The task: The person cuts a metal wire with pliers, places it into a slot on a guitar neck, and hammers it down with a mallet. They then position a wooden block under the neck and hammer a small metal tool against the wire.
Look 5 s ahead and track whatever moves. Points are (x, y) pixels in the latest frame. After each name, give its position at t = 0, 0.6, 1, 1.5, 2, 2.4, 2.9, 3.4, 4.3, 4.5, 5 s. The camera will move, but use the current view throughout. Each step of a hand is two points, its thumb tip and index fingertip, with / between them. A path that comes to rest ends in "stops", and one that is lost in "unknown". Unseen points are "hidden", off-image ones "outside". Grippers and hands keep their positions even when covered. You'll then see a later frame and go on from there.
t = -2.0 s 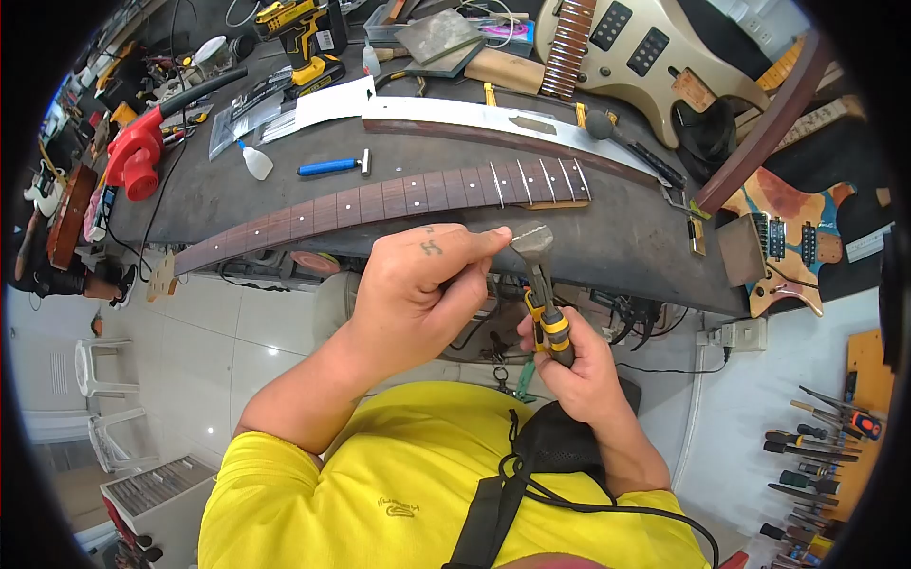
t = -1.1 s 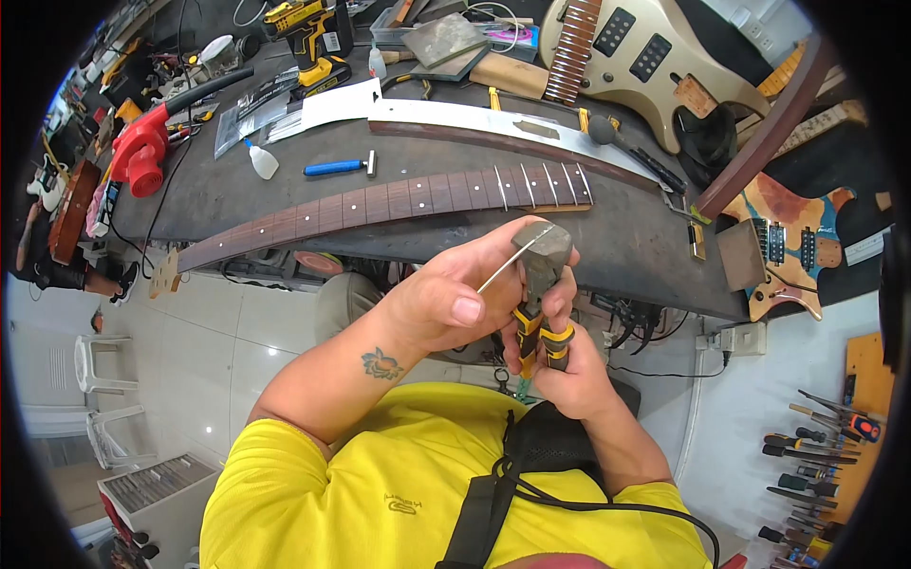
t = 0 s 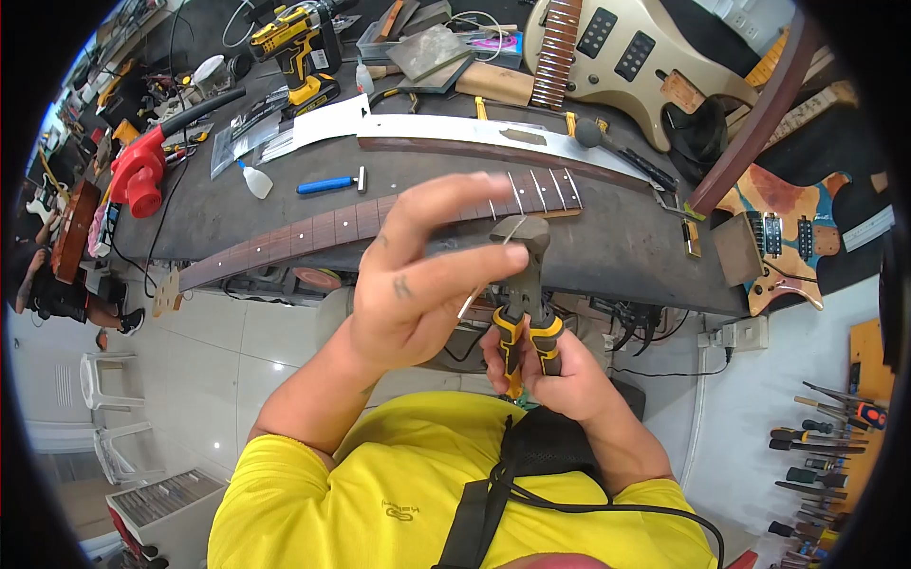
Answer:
yellow and black pliers: (524, 299) (521, 296) (519, 297) (518, 302) (503, 306) (503, 306) (499, 302) (505, 295) (485, 306) (490, 306) (483, 310)
metal fret wire: (487, 276) (471, 247) (471, 256) (480, 254) (453, 273) (453, 277) (446, 263) (452, 255) (441, 268) (448, 264) (444, 271)
left hand: (475, 264)/(518, 250) (438, 261)/(473, 230) (430, 274)/(465, 238) (435, 290)/(473, 243) (414, 286)/(538, 237) (425, 303)/(524, 249) (409, 289)/(524, 239) (421, 257)/(426, 280) (392, 268)/(503, 237) (407, 286)/(506, 258) (404, 296)/(500, 267)
right hand: (530, 382)/(488, 330) (530, 375)/(508, 293) (531, 374)/(507, 293) (532, 373)/(506, 299) (519, 379)/(489, 337) (513, 382)/(483, 334) (510, 378)/(483, 334) (520, 364)/(494, 302) (507, 375)/(478, 330) (506, 378)/(478, 329) (510, 385)/(481, 341)

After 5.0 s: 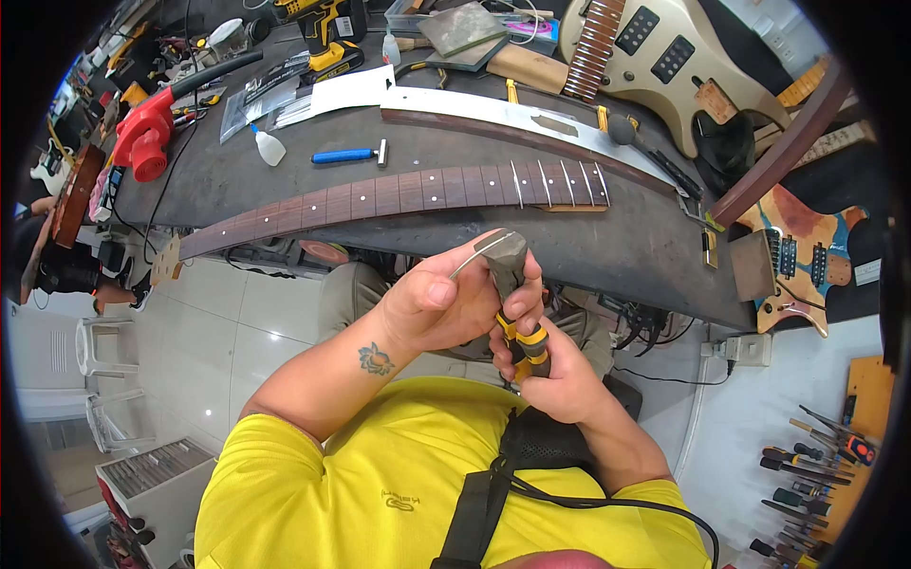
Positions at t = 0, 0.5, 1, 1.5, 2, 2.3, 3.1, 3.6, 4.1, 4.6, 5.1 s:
yellow and black pliers: (515, 307) (519, 294) (536, 344) (545, 400) (685, 255) (660, 241) stops
metal fret wire: (471, 259) (464, 257) (476, 319) (489, 402) (491, 291) (501, 269) (498, 211) (484, 183) (480, 185) (480, 185) (478, 172)
left hand: (433, 286)/(534, 261) (440, 228)/(475, 247) (463, 316)/(480, 332) (457, 403)/(474, 416) (486, 286)/(501, 284) (496, 263)/(508, 264) (472, 278)/(499, 282) (489, 345)/(492, 332) (485, 354)/(496, 341) (483, 359)/(496, 344) (431, 236)/(440, 211)
right hand: (525, 382)/(500, 334) (534, 359)/(517, 295) (571, 388)/(564, 315) (596, 419)/(573, 358) (676, 292)/(698, 260) (608, 289)/(622, 244) (506, 244)/(499, 174) (499, 202)/(478, 152) stops

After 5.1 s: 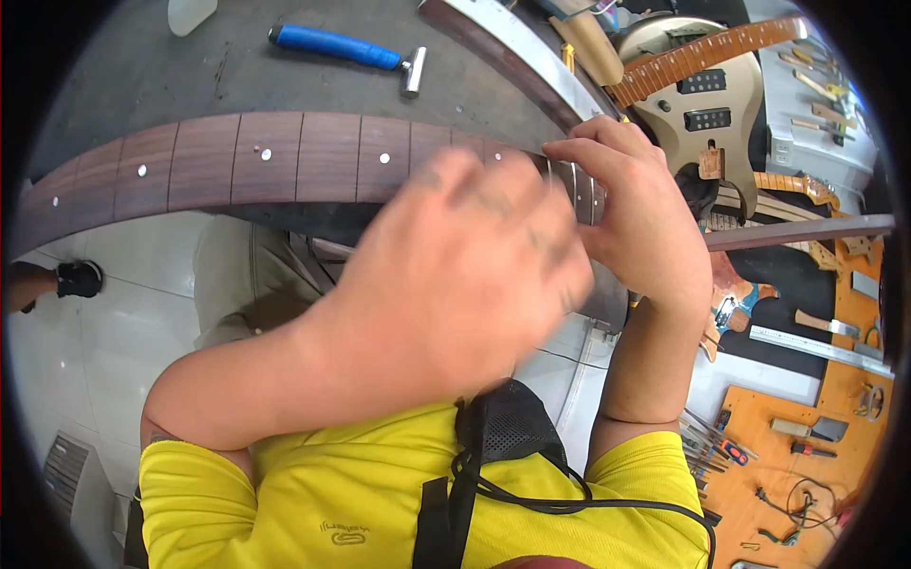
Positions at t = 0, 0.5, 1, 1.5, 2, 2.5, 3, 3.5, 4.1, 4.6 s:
metal fret wire: (549, 171) (553, 181) (564, 192) (561, 193) (551, 185) (549, 185) (549, 185) (548, 185) (546, 183) (548, 160)
black mallet: (658, 188) (658, 188) (658, 188) (659, 177) (662, 212) (642, 198) (631, 199) (671, 201) (669, 209) (622, 225)
left hand: (529, 290)/(547, 250) (503, 211)/(554, 190) (497, 210)/(562, 194) (492, 208)/(552, 190) (510, 219)/(539, 188) (514, 221)/(530, 183) (510, 222)/(526, 184) (514, 219)/(526, 186) (504, 213)/(500, 187) (504, 198)/(513, 177)
right hand: (562, 219)/(558, 146) (560, 218)/(564, 159) (702, 226)/(715, 206) (667, 197)/(673, 189) (644, 296)/(676, 225) (633, 290)/(664, 215) (629, 290)/(653, 215) (642, 285)/(677, 209) (634, 294)/(665, 222) (612, 307)/(637, 240)

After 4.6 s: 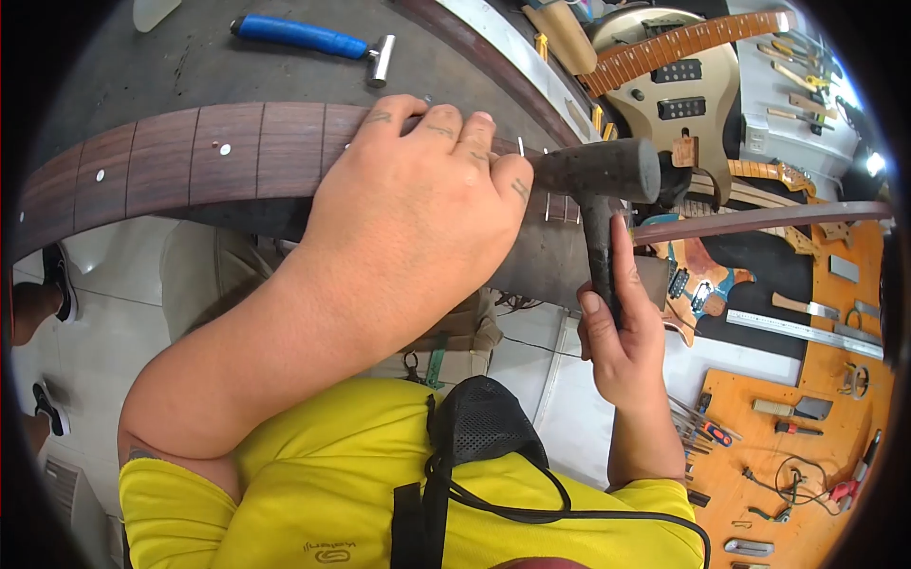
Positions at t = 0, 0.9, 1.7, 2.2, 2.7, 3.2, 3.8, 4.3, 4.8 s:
metal fret wire: (521, 148) (523, 180) stops
black mallet: (598, 213) (639, 238) (593, 232) (636, 205) (630, 195) (636, 180) (603, 177) (672, 296) (662, 326)
blue-handled fret setter: (316, 38) (316, 38) (316, 38) (316, 38) (316, 38) (316, 38) (316, 38) (316, 38) (465, 63)
left hand: (475, 188)/(484, 166) (472, 190)/(519, 147) (471, 190)/(518, 148) (461, 187)/(509, 146) (459, 202)/(512, 186) (455, 202)/(505, 189) (460, 202)/(508, 187) (338, 21)/outside (476, 70)/(450, 59)
right hand: (589, 298)/(614, 228) (603, 311)/(644, 244) (596, 313)/(622, 238) (619, 288)/(651, 219) (615, 273)/(646, 203) (625, 264)/(650, 193) (610, 266)/(625, 193) (657, 350)/(675, 296) (655, 378)/(663, 326)

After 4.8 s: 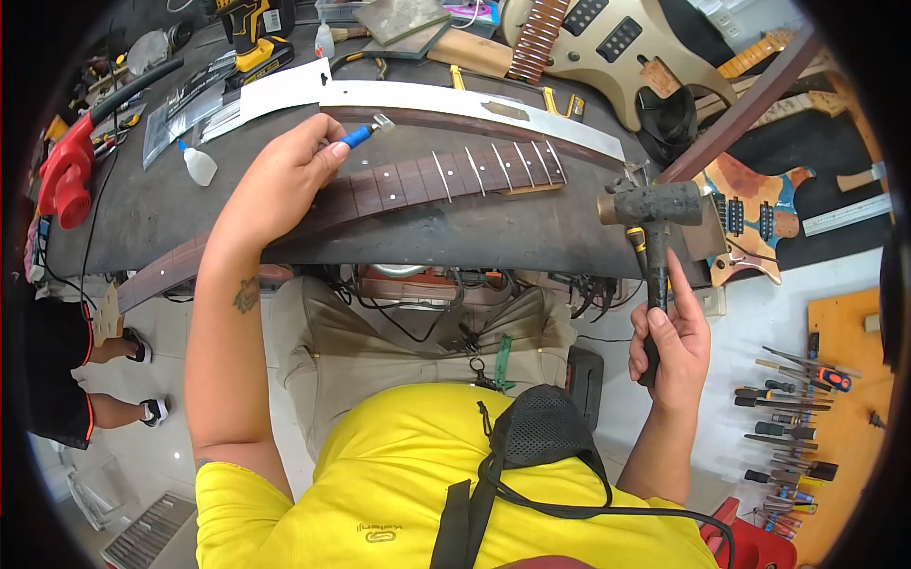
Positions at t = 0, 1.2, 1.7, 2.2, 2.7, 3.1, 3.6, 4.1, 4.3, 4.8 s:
black mallet: (655, 248) (561, 91) (485, 109) (498, 97) (514, 93) (491, 130) (561, 95) (507, 135) (568, 101) (500, 162)
blue-handled fret setter: (354, 138) (419, 150) (420, 153) (421, 154) (423, 157) (423, 162) (424, 165) (426, 170) stops
left hand: (344, 143)/(337, 144) (404, 159)/(400, 143) (403, 165)/(392, 157) (401, 167)/(394, 156) (402, 169)/(399, 154) (402, 173)/(399, 158) (404, 179)/(405, 161) stops
right hand: (654, 303)/(665, 249) (584, 169)/(592, 94) (524, 168)/(511, 97) (525, 176)/(517, 102) (532, 175)/(530, 101) (527, 192)/(514, 123) (570, 178)/(582, 102) (545, 203)/(546, 132) (573, 188)/(591, 110) (551, 214)/(553, 139)

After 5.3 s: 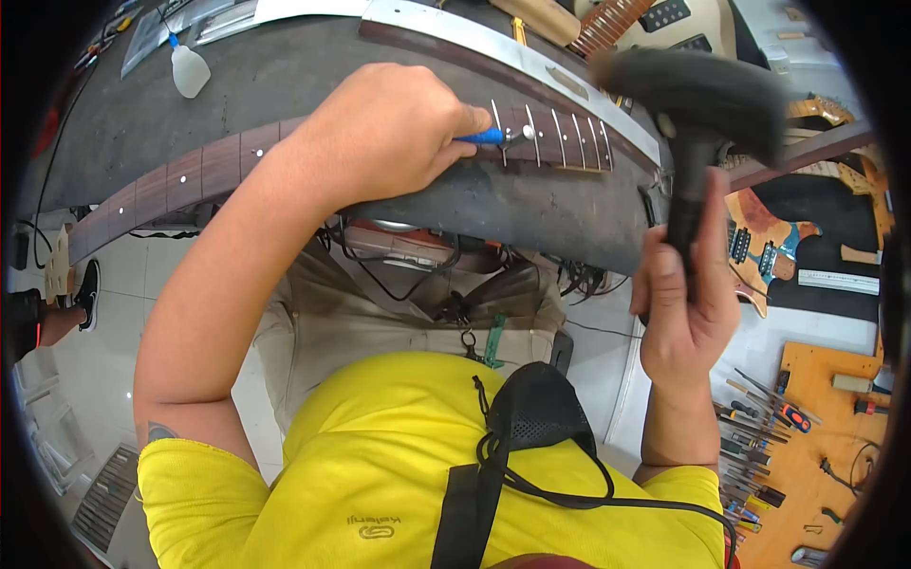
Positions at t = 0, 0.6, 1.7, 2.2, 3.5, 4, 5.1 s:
black mallet: (693, 154) (657, 165) (751, 212) (683, 190) (598, 86) (667, 60) (637, 79)
blue-handled fret setter: (484, 137) (485, 141) (474, 62) (382, 46) (479, 99) stops
left hand: (458, 148)/(474, 122) (455, 143)/(475, 120) (479, 86)/(479, 71) (399, 43)/(382, 50) (455, 97)/(462, 93) (455, 102)/(458, 101) (461, 104)/(465, 99)
right hand: (662, 243)/(709, 165) (641, 250)/(672, 180) (713, 257)/(721, 205) (694, 225)/(661, 186) (598, 125)/(609, 75) (642, 101)/(659, 48) (633, 123)/(648, 61)

